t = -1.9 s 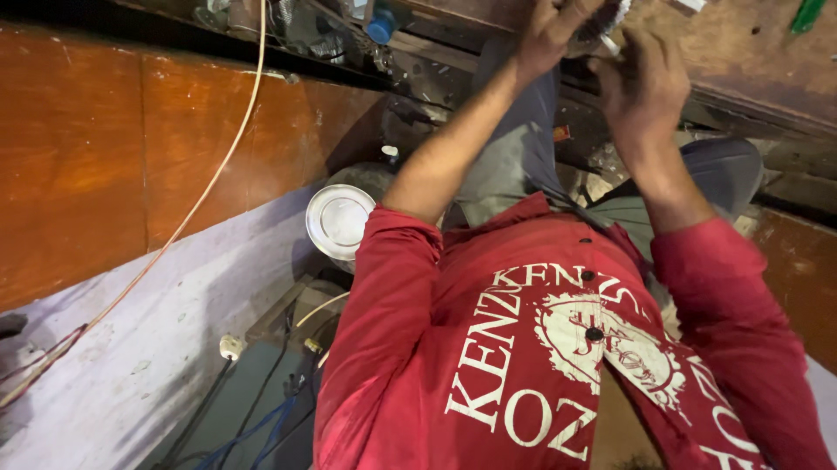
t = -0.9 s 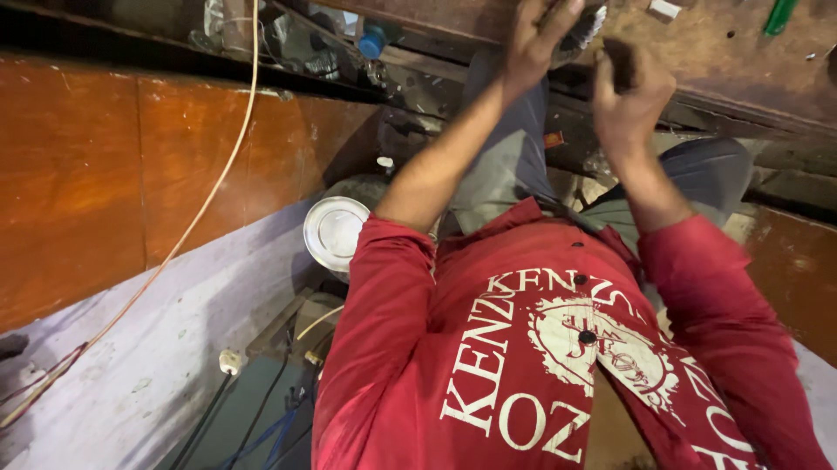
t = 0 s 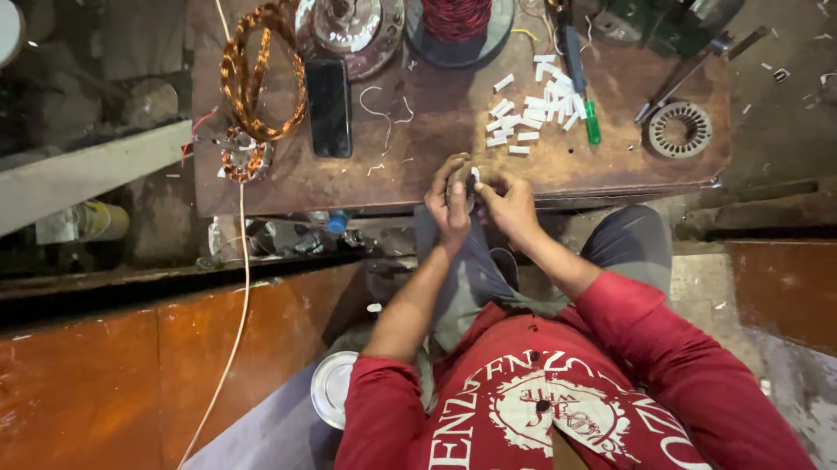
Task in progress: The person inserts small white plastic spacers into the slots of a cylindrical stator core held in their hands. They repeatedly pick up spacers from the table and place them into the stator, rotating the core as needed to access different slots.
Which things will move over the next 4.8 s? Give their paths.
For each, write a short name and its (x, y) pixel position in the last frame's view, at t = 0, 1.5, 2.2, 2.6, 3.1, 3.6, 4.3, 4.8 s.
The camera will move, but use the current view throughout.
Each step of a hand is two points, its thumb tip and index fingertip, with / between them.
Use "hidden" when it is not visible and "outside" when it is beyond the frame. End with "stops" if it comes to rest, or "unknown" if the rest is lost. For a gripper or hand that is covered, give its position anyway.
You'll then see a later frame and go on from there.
round slotted metal stator core: (466, 188) (503, 226) (475, 179) (480, 166) (449, 157) (459, 157) (462, 169) (464, 171)
small white plastic spacer: (519, 150) (519, 150) (519, 150) (519, 150) (519, 150) (493, 156) (478, 175) (476, 180)
left hand: (457, 181)/(459, 159) (484, 218)/(476, 207) (471, 169)/(475, 161) (438, 145)/(477, 134) (454, 153)/(459, 152) (458, 158)/(451, 134) (459, 164)/(453, 157) (461, 163)/(458, 156)
right hand: (479, 183)/(478, 178) (507, 266)/(504, 190) (514, 174)/(474, 171) (552, 177)/(470, 180) (509, 157)/(512, 145) (504, 165)/(503, 156) (483, 178)/(490, 173) (489, 193)/(482, 184)

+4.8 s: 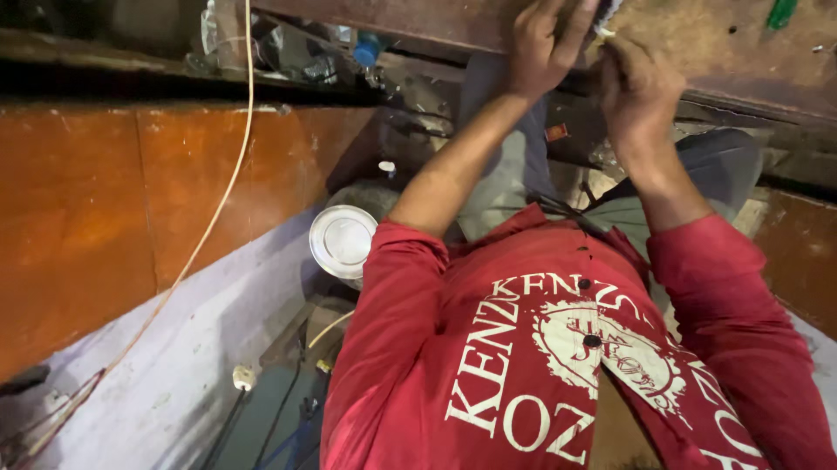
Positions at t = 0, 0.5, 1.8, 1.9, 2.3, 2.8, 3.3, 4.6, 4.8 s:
round slotted metal stator core: (587, 17) (589, 15) (592, 13) (595, 12) (596, 19) (594, 20) (612, 12) (600, 40) (603, 12)
left hand: (590, 3)/outside (581, 4)/outside (584, 5)/outside (585, 6)/outside (587, 10)/outside (589, 13)/outside (599, 8)/outside (591, 8)/outside (617, 24)/outside
right hand: (612, 59)/(611, 43) (607, 50)/(607, 37) (603, 35)/(592, 42) (603, 28)/(592, 37) (612, 28)/(600, 32) (603, 29)/(595, 36) (614, 29)/(634, 9) (568, 75)/(651, 5) (574, 86)/outside

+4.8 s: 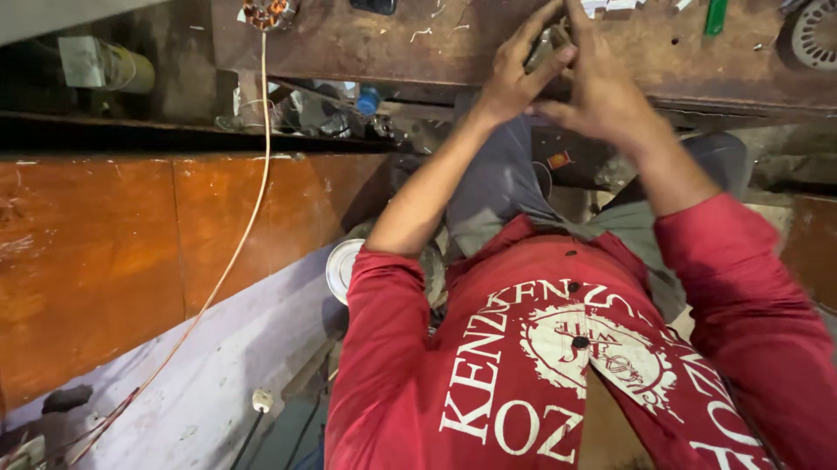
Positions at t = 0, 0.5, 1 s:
left hand: (564, 56)/(554, 6) (542, 22)/(557, 8) (529, 28)/(542, 35)
right hand: (537, 111)/(573, 6) (636, 25)/(633, 12) (633, 35)/(623, 26)

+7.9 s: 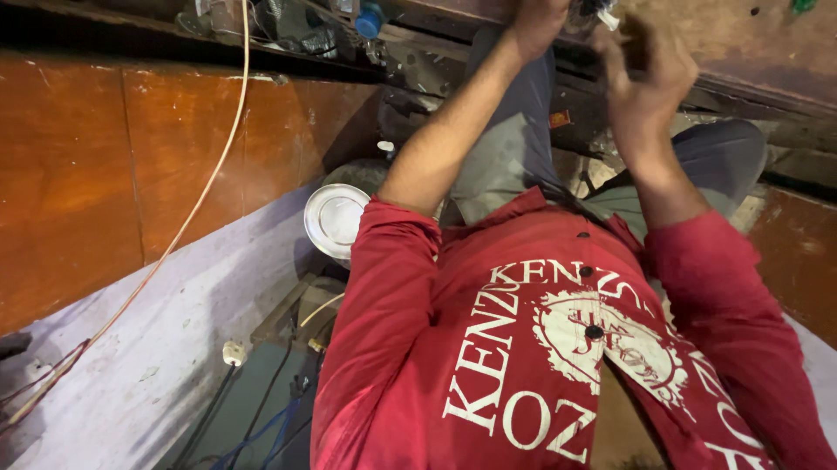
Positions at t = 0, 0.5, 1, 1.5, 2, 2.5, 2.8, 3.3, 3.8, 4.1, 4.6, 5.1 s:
round slotted metal stator core: hidden hidden (599, 2) outside (612, 7) (616, 16) (617, 17) (625, 26) (613, 16) (611, 19) (612, 9) outside
small white plastic spacer: (608, 20) (612, 14) (616, 9) (619, 4) (620, 14) hidden hidden hidden hidden hidden hidden hidden
right hand: (614, 39)/(625, 19) (617, 30)/(613, 15) (625, 13)/(628, 6) (621, 12)/(614, 17) (623, 14)/(627, 18) (623, 22)/(624, 19) (626, 18)/(625, 14) (589, 63)/outside (584, 51)/outside (583, 52)/outside (580, 54)/outside outside

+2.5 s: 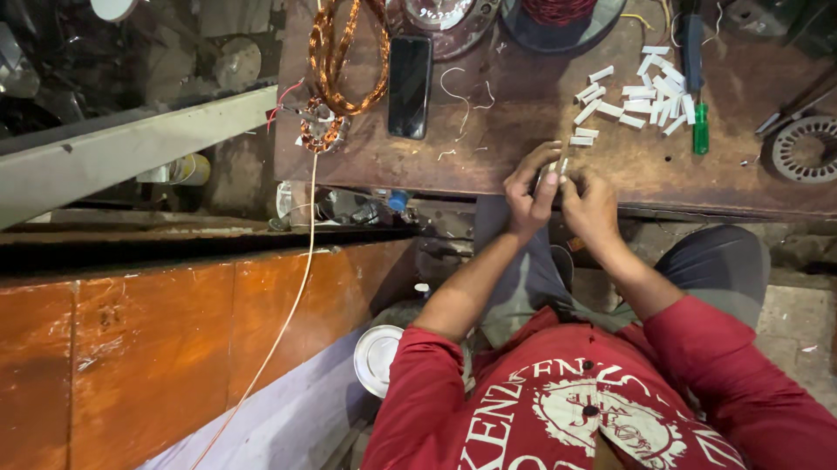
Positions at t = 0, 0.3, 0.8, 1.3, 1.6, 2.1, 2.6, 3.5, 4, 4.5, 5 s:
round slotted metal stator core: (553, 176) (554, 176) (558, 182) (554, 175) (553, 177) (552, 171) (535, 159) (537, 160) (534, 159) (540, 158) (545, 163)
small white plastic spacer: (581, 141) (581, 141) (581, 141) (581, 141) (581, 141) (581, 141) (581, 141) (569, 141) (559, 164) (553, 165) (554, 174)
left hand: (551, 171)/(552, 150) (551, 169)/(553, 150) (547, 156)/(558, 136) (549, 162)/(541, 152) (549, 163)/(542, 152) (550, 164)/(527, 146) (547, 144)/(549, 129) (539, 146)/(542, 128) (537, 147)/(543, 130) (545, 151)/(550, 137) (549, 155)/(555, 153)
right hand: (563, 177)/(565, 175) (564, 175)/(564, 172) (541, 208)/(576, 147) (538, 200)/(569, 152) (538, 200)/(563, 152) (536, 202)/(565, 152) (580, 163)/(592, 120) (580, 147)/(581, 131) (574, 167)/(570, 159) (567, 176)/(563, 169) (567, 180)/(568, 174)

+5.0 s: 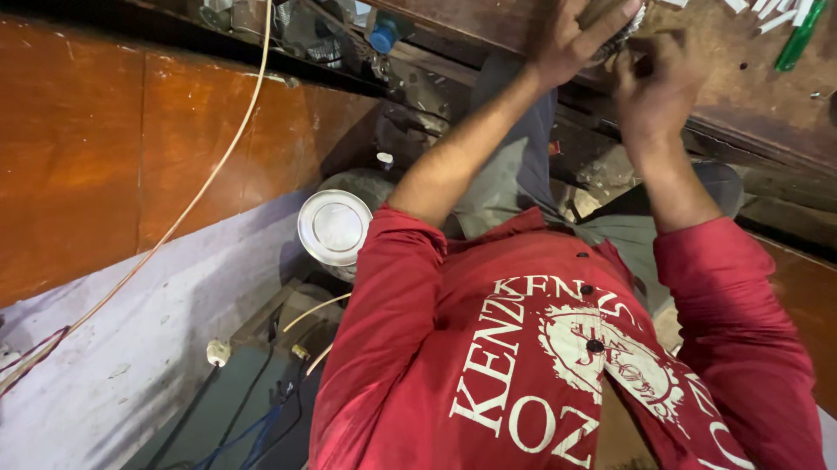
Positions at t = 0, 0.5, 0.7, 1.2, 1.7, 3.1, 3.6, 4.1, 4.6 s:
round slotted metal stator core: (612, 26) (609, 26) (619, 34) (611, 35) (615, 32) (608, 38) (607, 35) (613, 40) (626, 51)
small white plastic spacer: (638, 38) (636, 51) (635, 56) hidden hidden (636, 32) (636, 30) (644, 32) hidden
left hand: (627, 14)/(628, 16) (625, 13)/(613, 31) (629, 18)/(618, 28) (625, 19)/(608, 38) (627, 13)/(622, 36) (615, 17)/(588, 39) (616, 13)/(598, 31) (616, 21)/(604, 38) (612, 24)/(631, 10)
right hand: (631, 59)/(638, 49) (627, 62)/(629, 34) (642, 67)/(652, 44) (636, 64)/(639, 43) (635, 43)/(639, 32) (632, 39)/(637, 29) (632, 36)/(636, 30) (634, 35)/(640, 31) (588, 90)/(670, 24)

